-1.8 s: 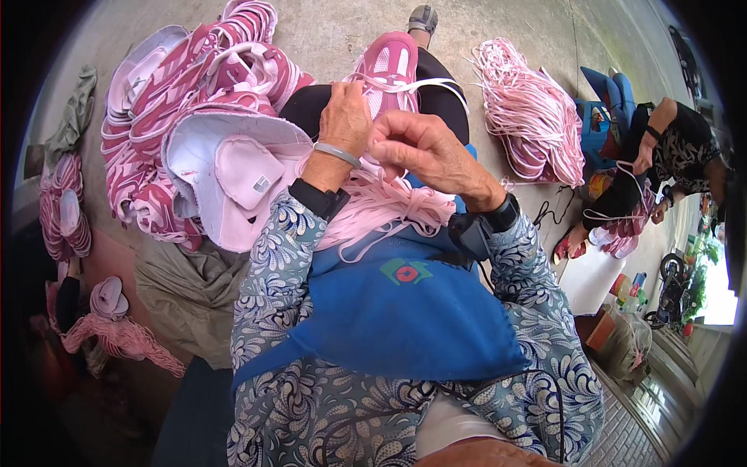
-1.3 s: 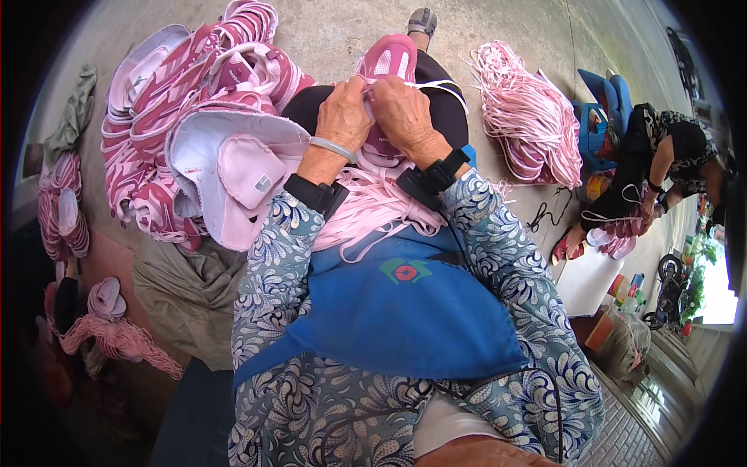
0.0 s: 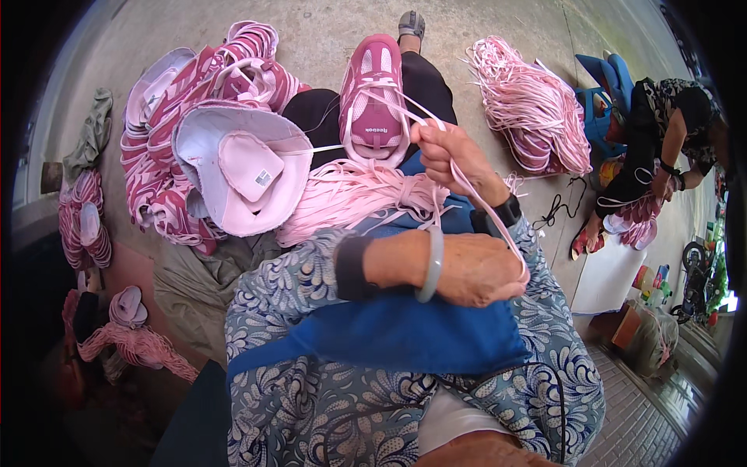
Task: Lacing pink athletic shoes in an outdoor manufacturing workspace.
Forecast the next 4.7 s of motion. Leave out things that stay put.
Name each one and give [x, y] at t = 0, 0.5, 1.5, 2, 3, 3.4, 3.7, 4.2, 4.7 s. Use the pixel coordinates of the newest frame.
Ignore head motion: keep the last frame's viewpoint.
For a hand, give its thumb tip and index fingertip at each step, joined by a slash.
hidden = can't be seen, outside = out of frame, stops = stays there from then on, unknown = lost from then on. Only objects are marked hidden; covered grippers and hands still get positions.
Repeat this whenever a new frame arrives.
pink shoelace: [430, 121] [370, 130] [389, 131] [373, 119] [371, 108] [398, 116] [379, 103] [380, 92] [371, 91]
left hand: [516, 292]/[504, 287] [374, 112]/[390, 122] [413, 158]/[410, 167] [356, 89]/[351, 82] [366, 118]/[366, 136] [421, 148]/[424, 170] [338, 144]/[350, 168] [63, 308]/[61, 306] [115, 172]/[135, 144]
right hand: [427, 128]/[414, 139] [366, 208]/[370, 203] [381, 129]/[378, 152] [378, 130]/[371, 140] [343, 163]/[347, 162] [412, 125]/[394, 133] [414, 105]/[403, 116] [468, 96]/[463, 100] [495, 93]/[495, 93]

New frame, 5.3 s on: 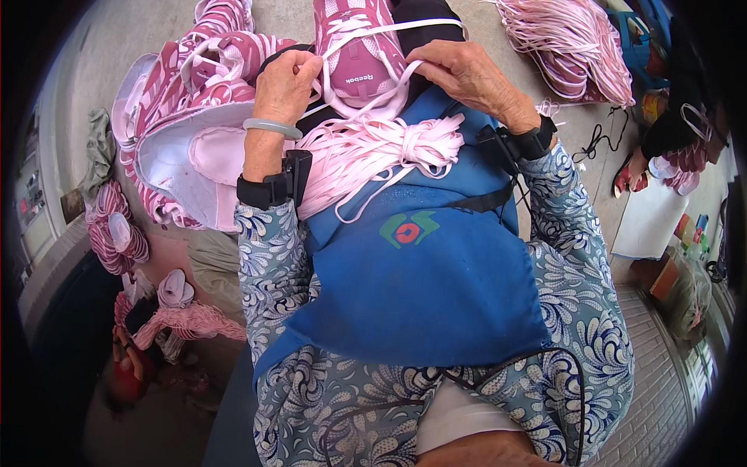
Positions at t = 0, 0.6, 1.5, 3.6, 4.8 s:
left hand: [317, 56]/[314, 63] [277, 31]/[282, 16] [323, 52]/[321, 56] [326, 40]/[317, 30] [303, 43]/[308, 46]
right hand: [423, 66]/[414, 56] [464, 69]/[455, 47] [443, 82]/[442, 75] [395, 28]/[401, 26] [398, 29]/[411, 37]

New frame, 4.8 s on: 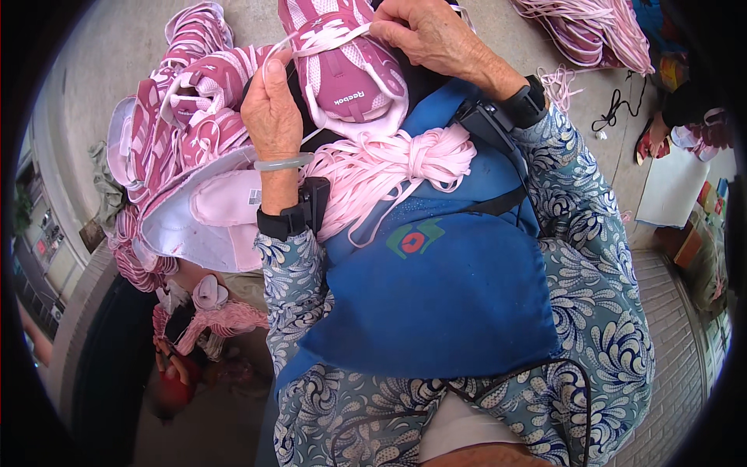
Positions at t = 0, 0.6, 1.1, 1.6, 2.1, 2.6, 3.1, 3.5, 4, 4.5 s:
pink Reebok shoe upper: [344, 64] [340, 69] [342, 71] [338, 68] [349, 56] [347, 51] [348, 51] [348, 50] [346, 45] [328, 59]
pink shoelace: [333, 40] [326, 47] [325, 46] [328, 45] [336, 35] [333, 32] [342, 27] [336, 37] [327, 32] [315, 89]
left hand: [275, 60]/[284, 56] [269, 94]/[291, 93] [285, 86]/[294, 89] [282, 79]/[289, 74] [302, 57]/[306, 60] [310, 45]/[304, 43] [320, 38]/[313, 41] [317, 39]/[311, 39] [313, 45]/[311, 42] [339, 44]/[377, 56]
right hand: [377, 24]/[395, 28] [373, 34]/[395, 38] [370, 38]/[384, 35] [368, 46]/[381, 26] [397, 42]/[389, 30] [374, 39]/[371, 30] [344, 60]/[350, 50] [333, 52]/[338, 43] [331, 43]/[335, 38] [407, 309]/[397, 294]

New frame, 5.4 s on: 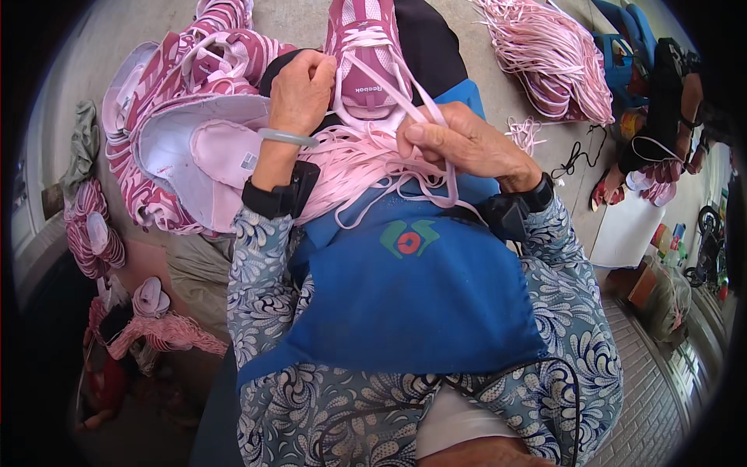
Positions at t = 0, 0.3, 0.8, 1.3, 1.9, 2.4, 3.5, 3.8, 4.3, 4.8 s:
pink shoelace: [391, 84] [387, 93] [395, 94] [370, 68] [385, 63] [367, 53] [359, 63] [364, 61] [355, 60] [354, 52]
left hand: [333, 63]/[330, 66] [353, 47]/[345, 43] [328, 51]/[323, 53] [367, 89]/[350, 101] [423, 117]/[416, 144] [70, 285]/[76, 289] [312, 70]/[309, 69] [281, 45]/[283, 34] [315, 80]/[314, 81] [139, 115]/[153, 95]
right hand: [411, 122]/[415, 154] [394, 130]/[397, 161] [409, 137]/[409, 168] [334, 175]/[337, 169] [389, 63]/[367, 76] [456, 46]/[460, 59] [415, 110]/[408, 97] [424, 107]/[423, 100] [401, 67]/[401, 54] [447, 50]/[449, 50]

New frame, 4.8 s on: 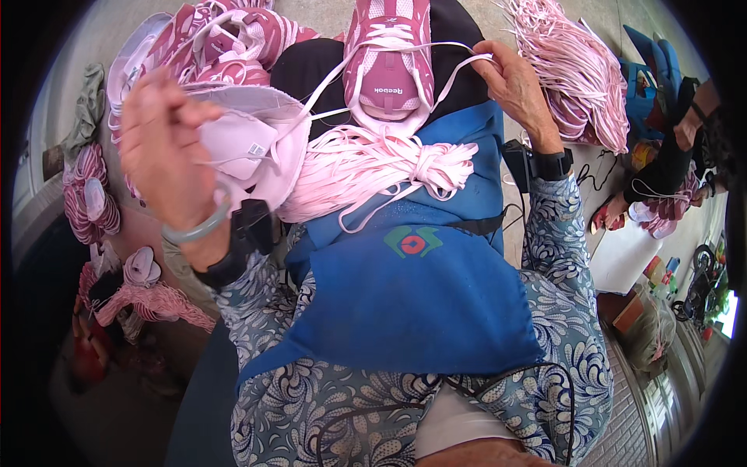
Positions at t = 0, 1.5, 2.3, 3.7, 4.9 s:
pink shoelace: [385, 44] [390, 41] [396, 42] stops
left hand: [151, 88]/[168, 67] [349, 39]/[342, 45] [358, 42]/[347, 43] [362, 49]/[371, 37] [397, 83]/[402, 75]
right hand: [481, 58]/[482, 57] [459, 83]/[460, 77] [455, 73]/[454, 70] [435, 56]/[430, 39] [433, 90]/[430, 89]

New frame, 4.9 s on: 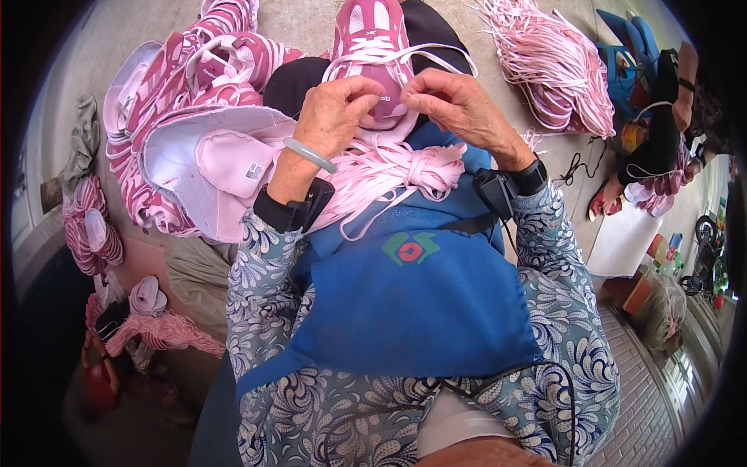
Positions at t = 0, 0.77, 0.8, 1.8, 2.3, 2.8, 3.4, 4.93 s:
left hand: [376, 99]/[380, 90] [348, 69]/[344, 69] [348, 68]/[343, 68] [347, 70]/[352, 62] [357, 68]/[346, 61] [404, 98]/[405, 92] [385, 108]/[389, 104] [353, 70]/[355, 63]
right hand: [409, 102]/[407, 101] [381, 79]/[378, 67] [380, 79]/[378, 67] [380, 79]/[376, 67] [383, 78]/[385, 69] [429, 61]/[418, 53] [399, 66]/[396, 56] [384, 66]/[381, 51]

